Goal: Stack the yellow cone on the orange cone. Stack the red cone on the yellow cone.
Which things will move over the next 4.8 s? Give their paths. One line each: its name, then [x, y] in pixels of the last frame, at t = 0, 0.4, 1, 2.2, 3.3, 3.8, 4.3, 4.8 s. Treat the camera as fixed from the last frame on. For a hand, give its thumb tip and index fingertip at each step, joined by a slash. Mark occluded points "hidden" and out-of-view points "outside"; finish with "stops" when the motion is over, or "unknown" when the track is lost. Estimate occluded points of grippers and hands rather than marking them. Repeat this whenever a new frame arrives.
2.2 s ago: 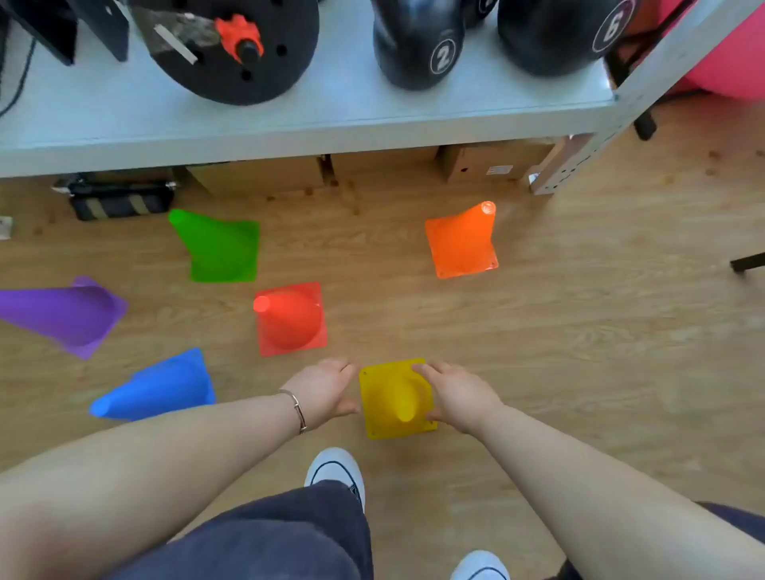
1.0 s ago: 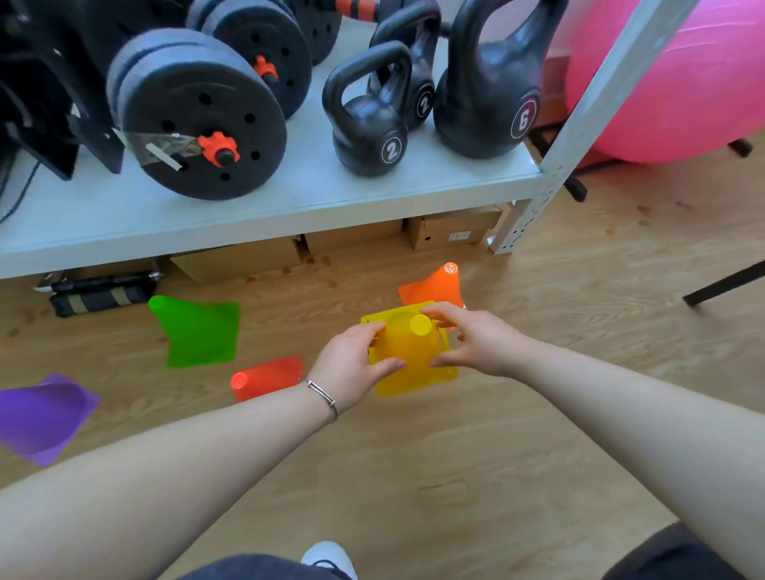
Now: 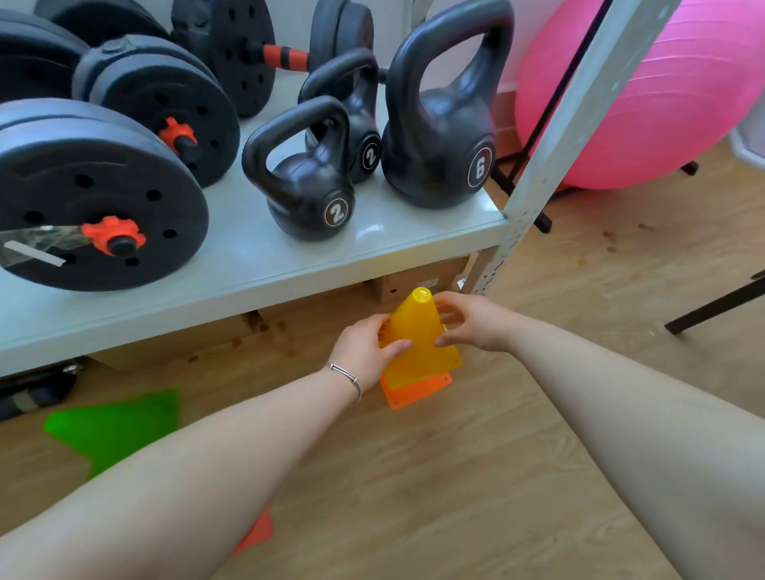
yellow cone: [418, 340] [415, 349] [408, 370] [368, 421] [357, 437] stops
red cone: [257, 530] [257, 530] [257, 530] [257, 530] [257, 530] [257, 530] [200, 517] [206, 480]
left hand: [410, 341]/[389, 316] [410, 350]/[388, 328] [403, 373]/[385, 349] [360, 438]/[345, 401] [130, 465]/[109, 414] [155, 564]/[145, 510] [190, 543]/[175, 498] [199, 506]/[171, 465]
right hand: [434, 345]/[425, 302] [430, 353]/[422, 309] [432, 368]/[421, 336] [395, 427]/[383, 384] [273, 401]/[253, 369] [246, 488]/[240, 471] [228, 526]/[228, 470] [230, 485]/[228, 424]

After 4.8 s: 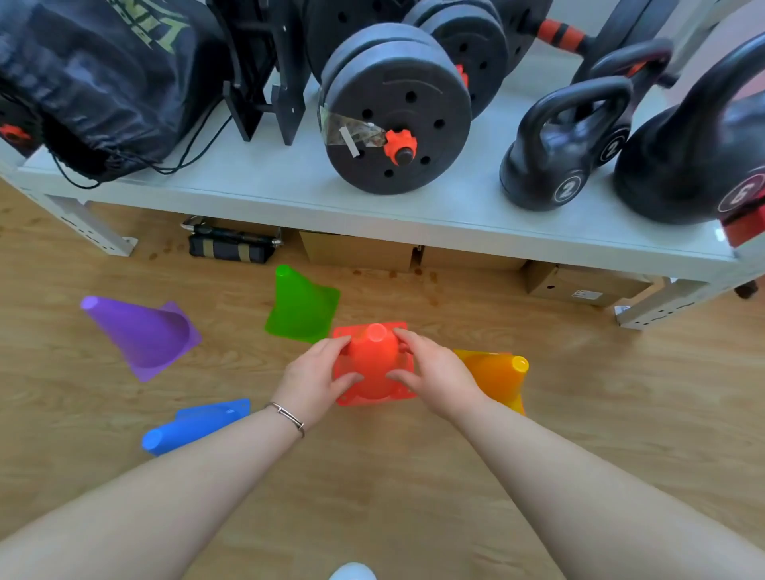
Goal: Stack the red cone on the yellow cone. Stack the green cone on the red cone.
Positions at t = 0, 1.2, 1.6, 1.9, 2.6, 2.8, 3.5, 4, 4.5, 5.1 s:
red cone: [374, 360] [525, 372] [511, 385] [505, 380] [503, 380] [494, 383] stops
green cone: [300, 306] [300, 306] [300, 306] [300, 306] [300, 306] [300, 306] [300, 306] [300, 306] [296, 314] [333, 340]
left hand: [360, 376]/[347, 338] [498, 378]/[489, 338] [486, 394]/[478, 362] [480, 391]/[475, 361] [473, 391]/[471, 359] [458, 377]/[469, 343] [328, 334]/[313, 295] [265, 312]/[252, 288] [270, 309]/[270, 293] [313, 336]/[311, 316]
right hand: [388, 373]/[396, 328] [532, 382]/[537, 338] [516, 404]/[523, 363] [509, 403]/[519, 365] [521, 403]/[518, 372] [544, 392]/[537, 375] [432, 310]/[431, 273] [315, 295]/[320, 272] [300, 308]/[309, 284] [339, 340]/[347, 306]

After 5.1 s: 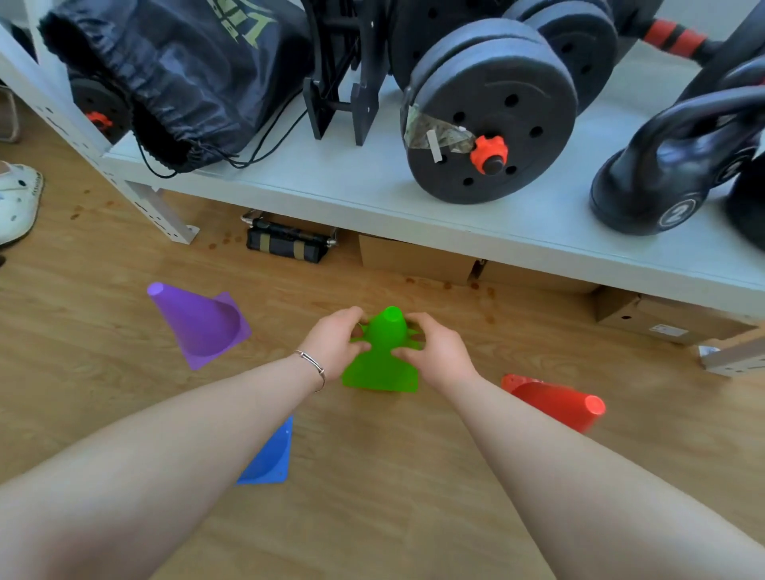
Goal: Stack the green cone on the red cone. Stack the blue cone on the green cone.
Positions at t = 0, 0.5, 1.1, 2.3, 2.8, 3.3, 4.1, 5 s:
green cone: [386, 352] [505, 351] [597, 407] [549, 431] stops
blue cone: [270, 457] [270, 457] [270, 457] [270, 457] [270, 457] [270, 457] [235, 443] [391, 375]
left hand: [367, 346]/[365, 325] [482, 341]/[477, 317] [580, 397]/[573, 368] [526, 413]/[534, 372] [400, 336]/[383, 260] [208, 383]/[189, 323] [211, 460]/[210, 418] [366, 378]/[361, 328]
right hand: [394, 353]/[404, 318] [521, 351]/[526, 302] [616, 415]/[627, 367] [623, 434]/[615, 398] [512, 331]/[523, 271] [378, 366]/[367, 320] [250, 456]/[259, 414] [414, 386]/[415, 327]

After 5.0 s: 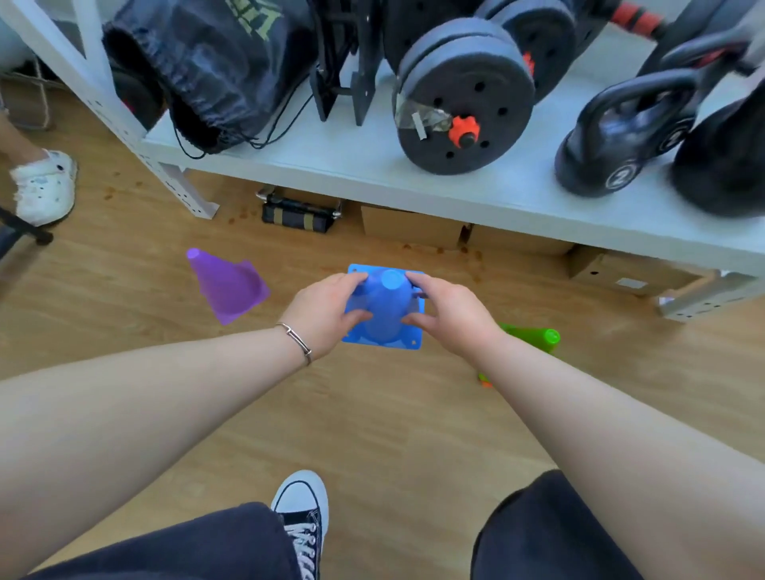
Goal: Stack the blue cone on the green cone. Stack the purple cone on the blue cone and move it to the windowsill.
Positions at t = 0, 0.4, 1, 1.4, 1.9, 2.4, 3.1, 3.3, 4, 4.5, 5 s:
blue cone: [386, 306] [526, 312] [534, 356] [524, 361] [520, 362] [517, 381] stops
purple cone: [228, 285] [228, 285] [228, 285] [228, 285] [228, 285] [228, 285] [228, 285] [228, 285] [228, 283] [273, 281] [369, 263]
left hand: [368, 311]/[363, 275] [512, 312]/[516, 274] [529, 355]/[528, 324] [517, 361]/[518, 333] [492, 348]/[511, 322] [464, 306]/[459, 260] [228, 280]/[196, 249] [202, 303]/[174, 279] [215, 301]/[205, 284] [252, 293]/[252, 270] [346, 267]/[350, 244]
right hand: [405, 317]/[406, 274] [554, 324]/[550, 281] [558, 367]/[559, 331] [547, 371]/[548, 336] [559, 374]/[561, 338] [566, 317]/[586, 281] [307, 265]/[322, 231] [271, 273]/[278, 244] [245, 282]/[239, 260] [289, 281]/[279, 261] [384, 264]/[382, 238]

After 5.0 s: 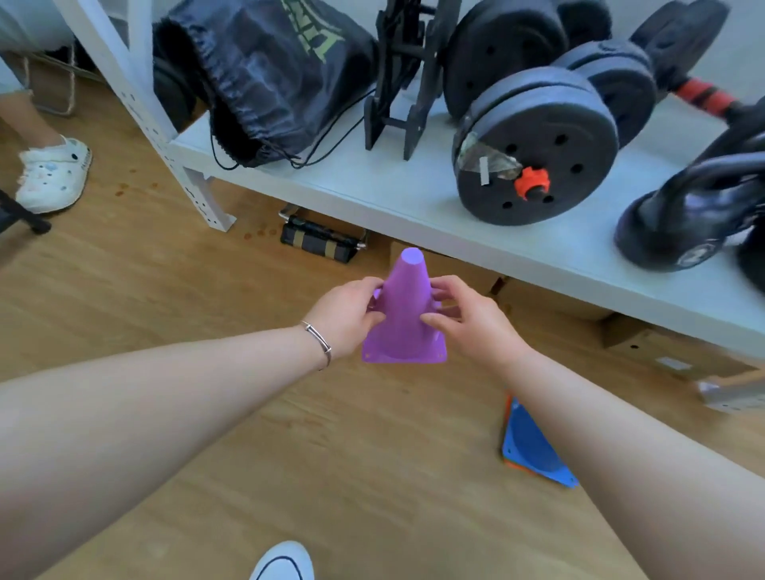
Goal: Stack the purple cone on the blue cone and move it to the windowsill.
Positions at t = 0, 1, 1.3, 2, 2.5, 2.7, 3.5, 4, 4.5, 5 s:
purple cone: [406, 312] [607, 435] [579, 442] [566, 443] [553, 436] [549, 434] [531, 448] [542, 429] [636, 473] hidden
left hand: [379, 313]/[386, 287] [575, 425]/[583, 395] [552, 435]/[559, 407] [537, 433]/[546, 407] [522, 428]/[508, 407] [514, 423]/[496, 405] [492, 432]/[495, 434] [499, 422]/[520, 414] [562, 476]/[624, 443] unknown
right hand: [425, 316]/[424, 286] [631, 448]/[635, 419] [599, 453]/[603, 426] [587, 460]/[589, 427] [595, 463]/[591, 461] [585, 452]/[582, 457] [561, 473]/[554, 476] [580, 457]/[569, 435] [703, 513]/[688, 471] unknown

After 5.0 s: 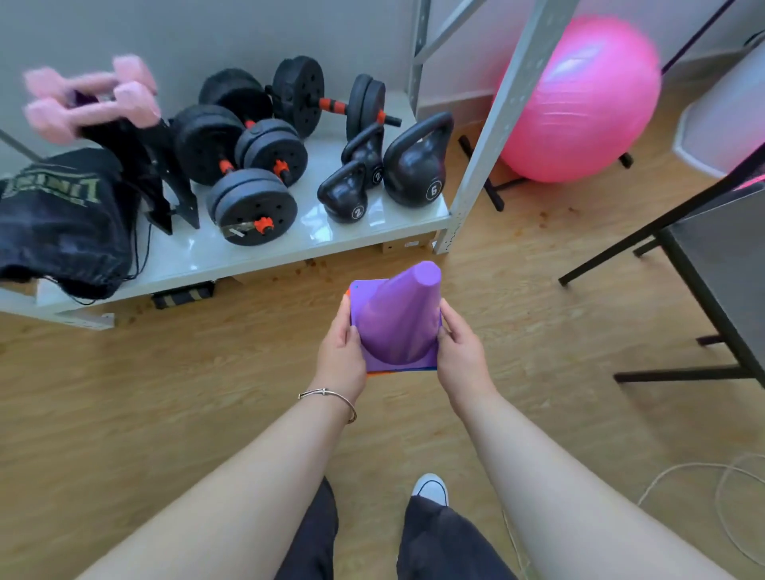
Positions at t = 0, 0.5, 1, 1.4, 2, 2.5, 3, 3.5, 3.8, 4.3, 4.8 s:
purple cone: [398, 319] [477, 234] outside hidden hidden hidden hidden outside outside outside outside
orange cone: [380, 373] [460, 367] outside hidden hidden outside outside outside outside outside outside
left hand: [356, 327]/[352, 294] [390, 297]/[393, 171] outside unknown
right hand: [438, 330]/[416, 302] [571, 243]/[545, 180] outside unknown

